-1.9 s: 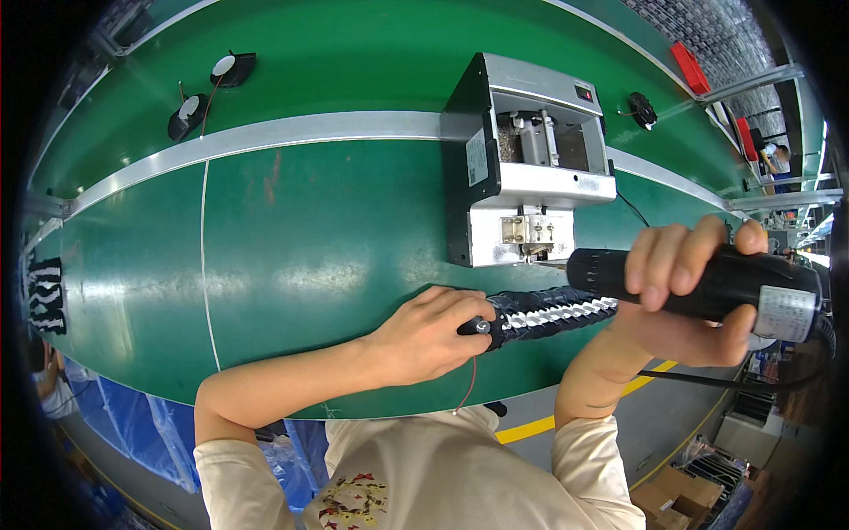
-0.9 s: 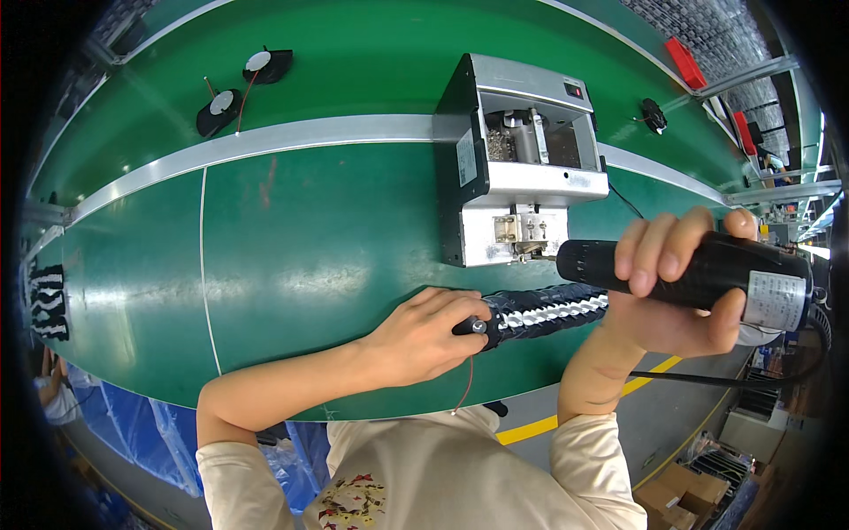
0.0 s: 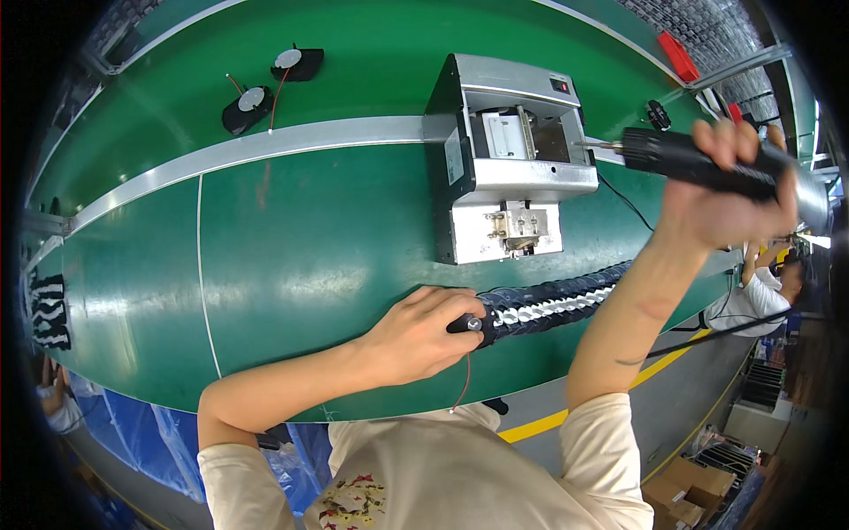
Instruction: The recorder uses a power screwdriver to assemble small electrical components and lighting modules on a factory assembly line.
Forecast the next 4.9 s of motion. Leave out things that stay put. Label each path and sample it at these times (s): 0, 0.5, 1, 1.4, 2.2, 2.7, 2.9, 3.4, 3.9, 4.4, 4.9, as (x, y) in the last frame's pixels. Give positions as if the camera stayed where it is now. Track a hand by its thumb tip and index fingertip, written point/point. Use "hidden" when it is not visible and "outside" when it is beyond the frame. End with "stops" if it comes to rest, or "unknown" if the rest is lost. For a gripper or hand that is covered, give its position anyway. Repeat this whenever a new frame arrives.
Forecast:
black electric screwdriver: (714, 166) (690, 267) (639, 323) (608, 372) (600, 434) (599, 480) (589, 481) (510, 508) (693, 418) (730, 337) (725, 328)
black module with red wire: (470, 322) (465, 329) (458, 327) (457, 330) (450, 347) (439, 364) (440, 366) (435, 360) (431, 371) (300, 2) (300, 2)
left hand: (462, 350)/(474, 341) (457, 356)/(470, 347) (451, 355)/(463, 343) (452, 359)/(461, 348) (447, 380)/(451, 368) (438, 397)/(443, 382) (440, 400)/(443, 386) (429, 393)/(440, 381) (430, 391)/(450, 368) (268, 76)/(294, 21) (498, 109)/(522, 75)
right hand: (796, 190)/(771, 122) (758, 321)/(755, 181) (672, 399)/(679, 275) (623, 438)/(632, 339) (601, 504)/(629, 403) outside/(635, 449) outside/(615, 435) outside/(494, 496) (719, 483)/(776, 360) (726, 373)/(740, 280) (713, 369)/(734, 294)

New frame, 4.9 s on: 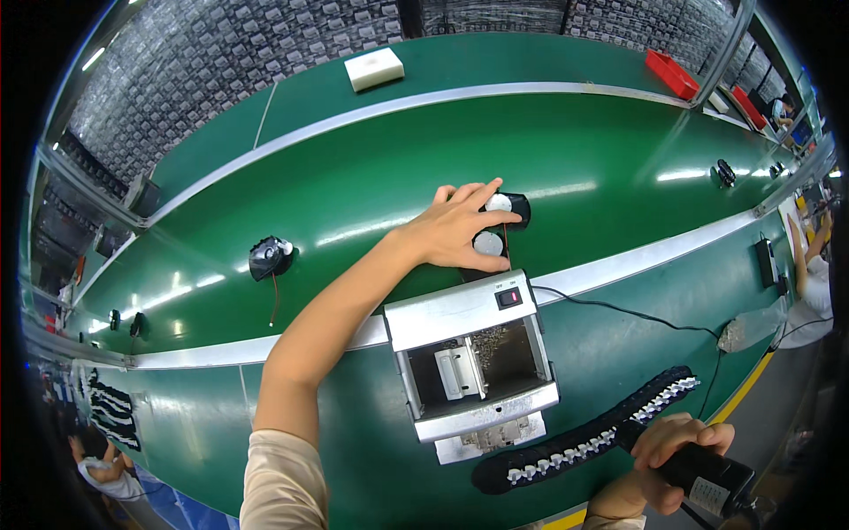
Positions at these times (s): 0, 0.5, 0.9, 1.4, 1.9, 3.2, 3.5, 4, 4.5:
black electric screwdriver: (687, 466) (684, 468) (683, 463) (657, 479) (657, 482) (646, 491) (658, 503) (660, 519) (648, 522)
black module with red wire: (484, 253) (493, 242) (445, 197) (199, 358) (236, 437) stops
black module with red wire: (507, 209) (499, 197) (421, 162) (209, 388) (219, 437) (332, 442) (304, 472) (456, 491) (481, 478)
left hand: (498, 265)/(514, 219) (503, 251)/(506, 213) (454, 193)/(436, 160) (222, 384)/(205, 366) (246, 443)/(221, 430) (300, 463)/(295, 430) (304, 487)/(309, 454) (459, 511)/(464, 497) (484, 499)/(497, 489)
right hand: (664, 505)/(707, 428) (656, 501)/(697, 432) (661, 496)/(693, 419) (635, 511)/(672, 427) (636, 510)/(670, 422) (621, 516)/(650, 434) outside/(666, 447) outside/(658, 460) outside/(654, 460)

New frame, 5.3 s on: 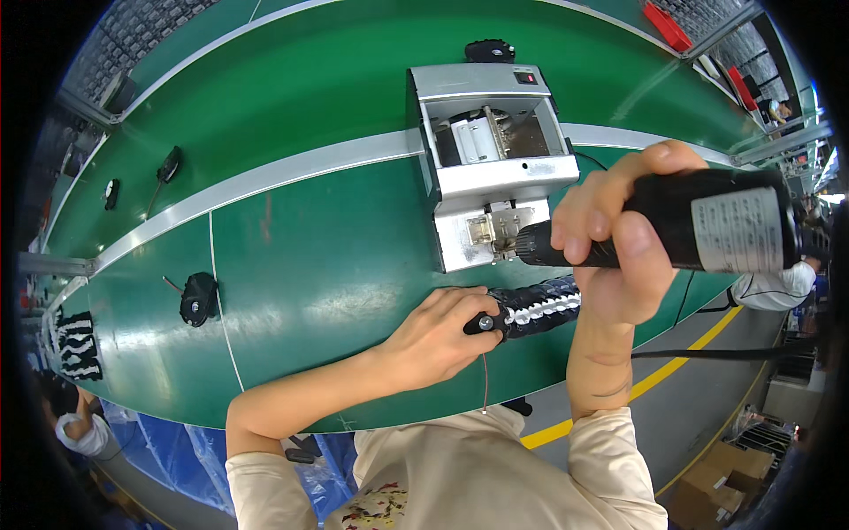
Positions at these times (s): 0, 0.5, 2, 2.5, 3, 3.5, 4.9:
black electric screwdriver: (663, 223) (625, 320) (630, 293) (587, 378) (604, 367) (674, 333) (691, 338)
black module with red wire: (483, 319) (476, 320) (474, 323) (475, 321) (479, 319) (295, 148) (435, 59)
black module with red wire: (170, 164) (170, 164) (170, 164) (170, 164) (170, 164) (170, 164) (446, 346)
left hand: (485, 346)/(493, 339) (478, 347)/(490, 338) (477, 348)/(488, 338) (476, 351)/(487, 339) (472, 356)/(490, 338) (308, 159)/(283, 123) (393, 346)/(404, 283)
right hand: (629, 223)/(649, 132) (604, 349)/(636, 268) (616, 314)/(653, 220) (531, 409)/(580, 352) (555, 403)/(597, 337) (643, 370)/(694, 283) (652, 377)/(685, 301)

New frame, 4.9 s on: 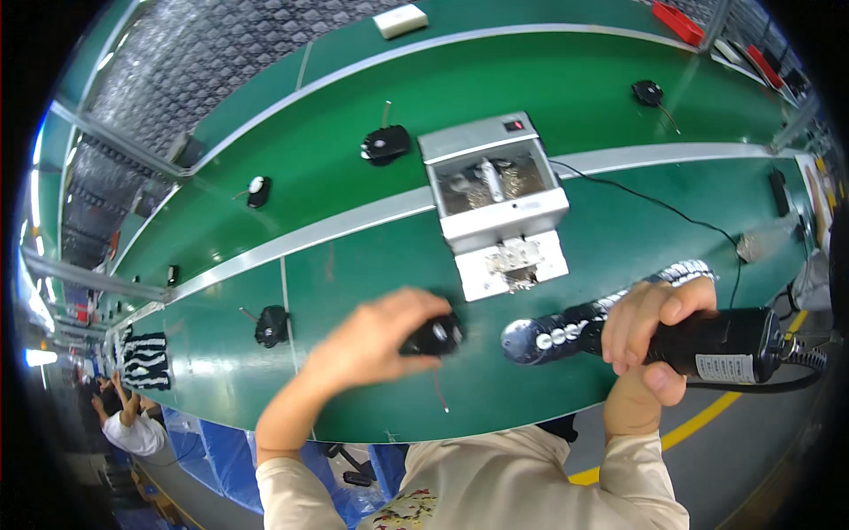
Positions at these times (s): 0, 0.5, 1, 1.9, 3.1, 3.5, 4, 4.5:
black electric screwdriver: (683, 342) (685, 343) (673, 342) (594, 214) (597, 301) (586, 238) (594, 362) (575, 401)
black module with red wire: (432, 335) (522, 341) (520, 341) (503, 341) stops
left hand: (435, 363)/(444, 309) (519, 378)/(528, 356) (520, 375)/(533, 353) (514, 371)/(523, 358) (523, 366)/(523, 359) (523, 365)/(520, 359) (522, 367)/(522, 361) (511, 378)/(523, 359)
right hand: (643, 384)/(673, 304) (641, 391)/(666, 313) (628, 392)/(658, 312) (530, 234)/(558, 161) (584, 325)/(624, 224) (558, 244)/(576, 170) (554, 377)/(593, 326) (527, 406)/(552, 378)

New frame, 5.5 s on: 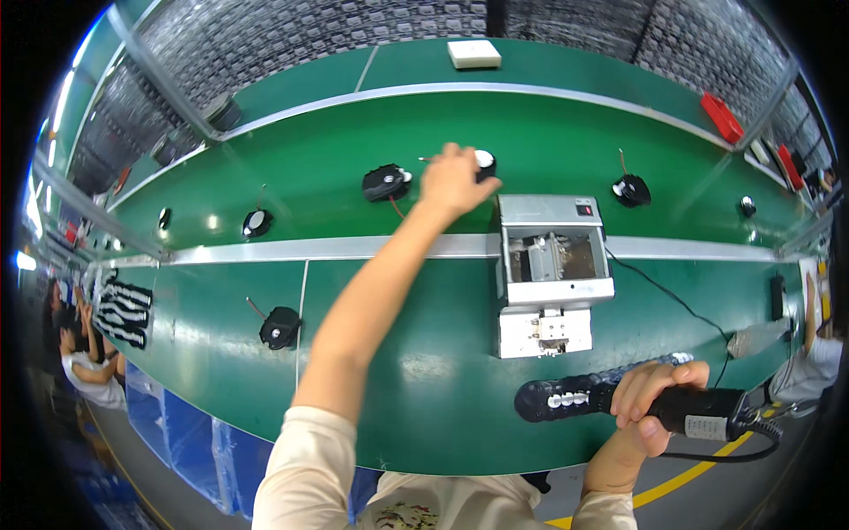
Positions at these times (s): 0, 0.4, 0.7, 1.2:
black module with red wire: (479, 166) (455, 180) (454, 366) (503, 401)
left hand: (492, 181)/(474, 168) (434, 158)/(430, 164) (416, 336)/(414, 335) (468, 412)/(476, 406)
right hand: (643, 427)/(688, 371) (649, 432)/(693, 379) (641, 447)/(681, 388) (640, 443)/(677, 381)

